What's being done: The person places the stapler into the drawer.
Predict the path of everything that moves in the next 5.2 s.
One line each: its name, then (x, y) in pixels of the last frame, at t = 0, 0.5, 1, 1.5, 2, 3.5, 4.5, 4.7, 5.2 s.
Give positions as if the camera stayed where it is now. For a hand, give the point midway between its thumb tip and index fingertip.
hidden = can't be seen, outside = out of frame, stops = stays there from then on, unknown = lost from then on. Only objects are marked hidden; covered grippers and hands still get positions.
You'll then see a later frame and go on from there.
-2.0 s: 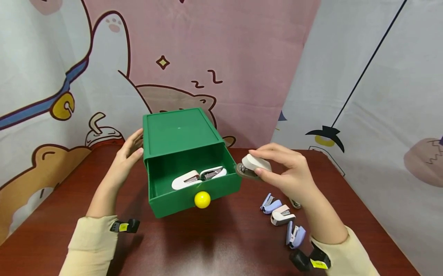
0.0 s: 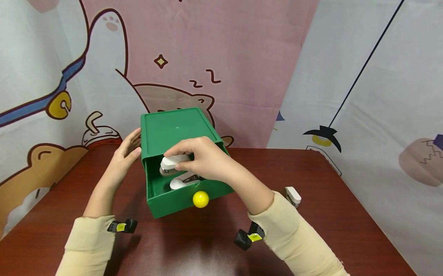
green drawer with yellow knob: (195, 190) (195, 190) (195, 190) (195, 190) (195, 190) (194, 190) (190, 176) (187, 171) (184, 162)
right hand: (173, 164) (172, 167) (171, 168) (171, 165) (177, 161) (206, 200) (197, 185) (195, 176) (191, 165)

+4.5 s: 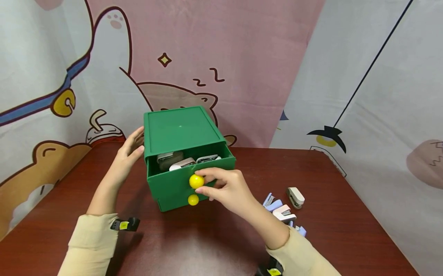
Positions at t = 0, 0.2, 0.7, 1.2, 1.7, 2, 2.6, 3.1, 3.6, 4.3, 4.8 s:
green drawer with yellow knob: (192, 176) (190, 171) (187, 161) stops
green drawer with yellow knob: hidden (188, 182) (188, 182) (188, 182) (188, 182) (188, 181) (192, 191) (195, 199) stops
right hand: (200, 184) (198, 175) (194, 164) (201, 168) (197, 180) (194, 186) (200, 200) (205, 215) (212, 219) (244, 202) (258, 197)

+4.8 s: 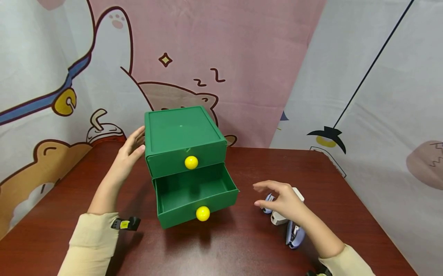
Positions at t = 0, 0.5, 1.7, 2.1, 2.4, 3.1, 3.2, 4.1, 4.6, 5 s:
small lavender stapler: (269, 204) (269, 204) (269, 204) (269, 205) (268, 205) (265, 193) (264, 192) (250, 175) (233, 174) (219, 176)
right hand: (258, 196) (265, 196) (269, 202) (270, 204) (269, 204) (265, 193) (264, 192) (250, 174) (232, 174) (218, 176)

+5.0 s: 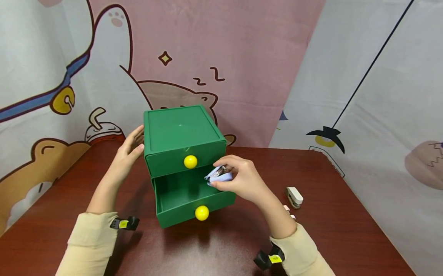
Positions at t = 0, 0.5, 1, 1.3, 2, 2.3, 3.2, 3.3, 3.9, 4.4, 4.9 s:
small lavender stapler: (218, 176) (213, 182) (213, 192) stops
right hand: (218, 176) (216, 178) (219, 180) (225, 179) (251, 180) (261, 182) (285, 187) (286, 187) (291, 191) (294, 193) (294, 193)

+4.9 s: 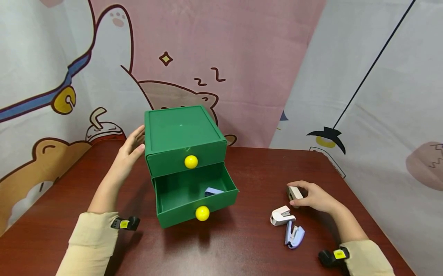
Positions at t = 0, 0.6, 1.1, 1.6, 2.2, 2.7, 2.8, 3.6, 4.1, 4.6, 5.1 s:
white and gray stapler: (296, 195) (293, 186) (286, 181) (276, 177) (257, 174) (240, 174) (237, 174) (211, 178) (205, 181) (204, 183) (190, 195)
right hand: (294, 194) (291, 185) (283, 181) (273, 176) (254, 174) (236, 174) (232, 174) (207, 179) (202, 182) stops

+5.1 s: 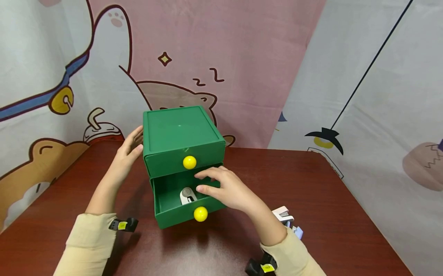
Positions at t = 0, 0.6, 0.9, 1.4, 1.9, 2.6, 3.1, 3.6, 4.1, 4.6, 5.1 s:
pink and white stapler: (282, 214) (282, 214) (282, 214) (282, 214) (282, 214) (282, 214) (282, 214) (280, 216) (279, 216) (277, 212) (271, 204)
right hand: (201, 184) (220, 183) (232, 185) (248, 191) (262, 197) (274, 207) (275, 213) (276, 216) (278, 219) (274, 212) (267, 202)

